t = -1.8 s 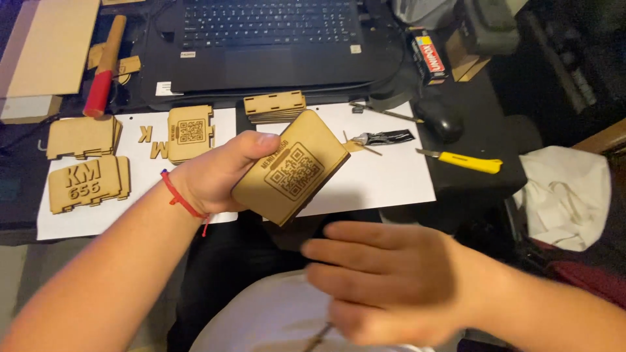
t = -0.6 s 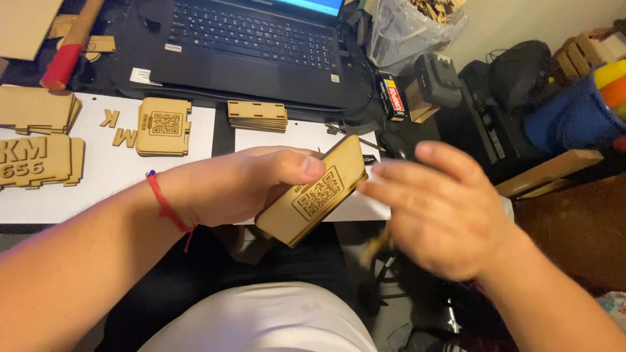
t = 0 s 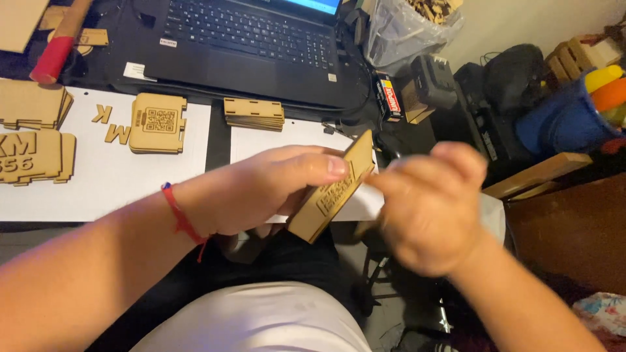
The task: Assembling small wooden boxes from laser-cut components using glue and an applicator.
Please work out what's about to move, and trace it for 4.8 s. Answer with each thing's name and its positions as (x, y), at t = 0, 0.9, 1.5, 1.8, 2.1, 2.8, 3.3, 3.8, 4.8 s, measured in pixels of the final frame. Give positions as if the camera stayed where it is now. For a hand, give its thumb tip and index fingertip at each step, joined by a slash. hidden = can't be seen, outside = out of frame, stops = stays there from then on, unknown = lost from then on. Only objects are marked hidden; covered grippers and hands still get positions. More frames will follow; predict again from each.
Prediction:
wooden stand with QR code panel: (334, 189) (343, 174) (350, 172) (349, 172) (349, 179) (324, 199) (320, 168) (334, 156) (299, 157)
notched wooden offcut strip: (366, 229) (368, 225) (351, 255) (343, 270) (335, 284) (479, 292) (421, 283) (388, 300) (359, 282)
left hand: (341, 167)/(343, 194) (366, 184)/(356, 189) (375, 191)/(358, 190) (374, 191)/(367, 189) (372, 201)/(358, 193) (316, 153)/(356, 205) (323, 117)/(360, 175) (355, 98)/(364, 168) (298, 194)/(308, 154)
right hand: (392, 229)/(373, 215) (394, 232)/(386, 211) (387, 250)/(379, 241) (404, 207)/(405, 192) (379, 249)/(370, 241) (474, 288)/(470, 283) (419, 282)/(414, 277) (382, 295)/(381, 290) (364, 281)/(360, 275)

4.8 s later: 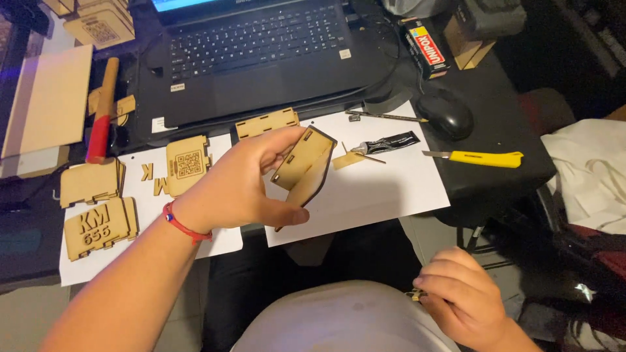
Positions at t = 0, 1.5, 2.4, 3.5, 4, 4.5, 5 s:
wooden stand with QR code panel: (305, 174) (292, 180) (297, 173) (289, 176) stops
notched wooden offcut strip: (416, 294) (362, 128) (367, 124) (333, 138) (329, 145) stops
left hand: (310, 218)/(312, 169) (269, 165)/(272, 162) (273, 168)/(275, 164) (250, 192)/(250, 180) (311, 224)/(318, 211) (352, 207)/(336, 186) (378, 209)/(368, 165)
right hand: (422, 293)/(417, 284) (405, 152)/(410, 155) (406, 160)/(414, 162) (368, 172)/(366, 170) (389, 150)/(387, 142) (384, 147)/(368, 139) (383, 147)/(375, 140)

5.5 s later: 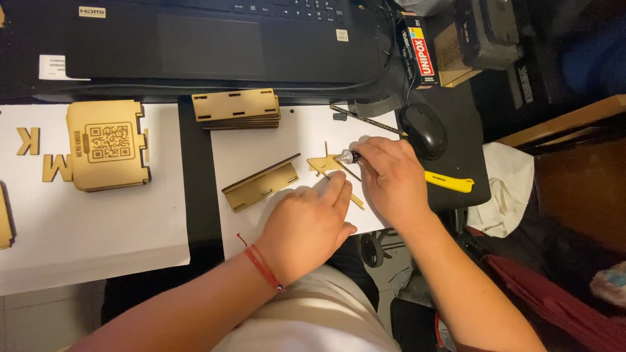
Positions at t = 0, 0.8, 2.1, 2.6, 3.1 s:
thin wooden applicator stick: (347, 169) hidden (343, 170) (341, 170) (359, 156)
left hand: (347, 227)/(344, 182) (345, 187)/(340, 192) (360, 158)/(359, 142) (369, 154)/(362, 137) (191, 145)/(196, 121)
right hand: (361, 157)/(355, 148) (378, 171)/(373, 158) (346, 176)/(348, 179) (351, 176)/(351, 177) (370, 169)/(365, 177)

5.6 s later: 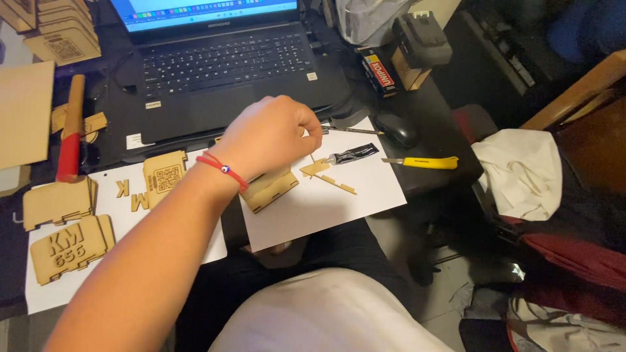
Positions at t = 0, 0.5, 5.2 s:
tabbed wooden KM 656 panel: (68, 249) hidden (79, 260)
left hand: (314, 139)/(317, 142) (308, 120)/(315, 134) (111, 297)/(86, 227)
right hand: (461, 29)/(463, 39) (351, 120)/(355, 129) unknown

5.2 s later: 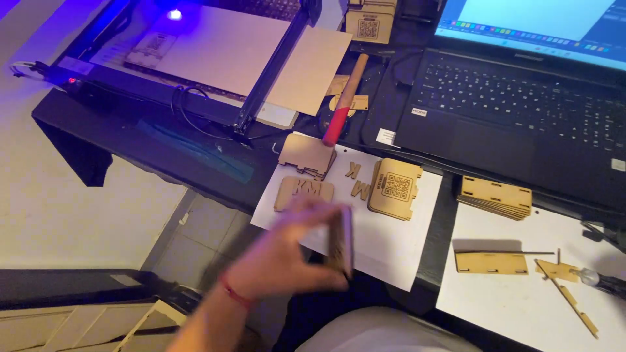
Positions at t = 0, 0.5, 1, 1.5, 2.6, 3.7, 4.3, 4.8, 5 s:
tabbed wooden KM 656 panel: (340, 242) outside (491, 307) outside outside outside outside outside outside
left hand: (343, 288)/(344, 209) outside (463, 277)/(496, 276) outside (614, 339)/(614, 288) (611, 333)/(612, 289) (617, 338)/(619, 292) outside outside

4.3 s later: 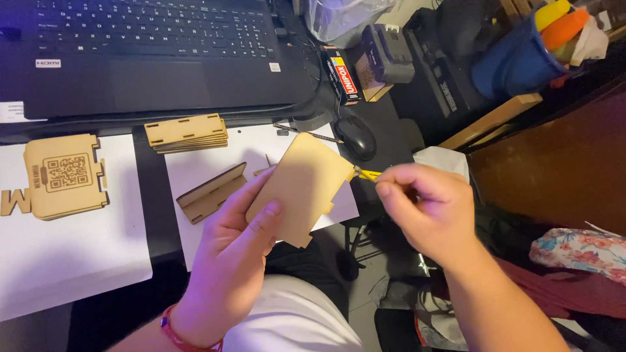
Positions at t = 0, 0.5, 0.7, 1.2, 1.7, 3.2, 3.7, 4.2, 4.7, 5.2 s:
thin wooden applicator stick: (367, 177) (363, 184) (366, 202) (349, 209) (354, 210) (336, 247) (341, 246) (346, 251) (348, 247) (342, 257)
tabbed wooden KM 656 panel: (301, 189) (306, 191) (307, 190) (311, 188) (314, 190) (319, 188) (321, 190) (321, 188) (331, 211) (337, 218)
left hand: (276, 207)/(279, 169) (281, 208)/(286, 167) (282, 207)/(288, 167) (288, 209)/(292, 169) (290, 210)/(292, 170) (293, 210)/(298, 171) (296, 212)/(303, 176) (292, 208)/(297, 172) (308, 218)/(326, 216) (314, 224)/(333, 218)
right hand: (384, 184)/(383, 194) (378, 193)/(377, 199) (381, 208)/(380, 212) (366, 218)/(366, 227) (370, 217)/(369, 219) (352, 247)/(352, 256) (355, 247)/(355, 257) (361, 254)/(358, 254) (364, 246)/(361, 255) (356, 258)/(355, 260)

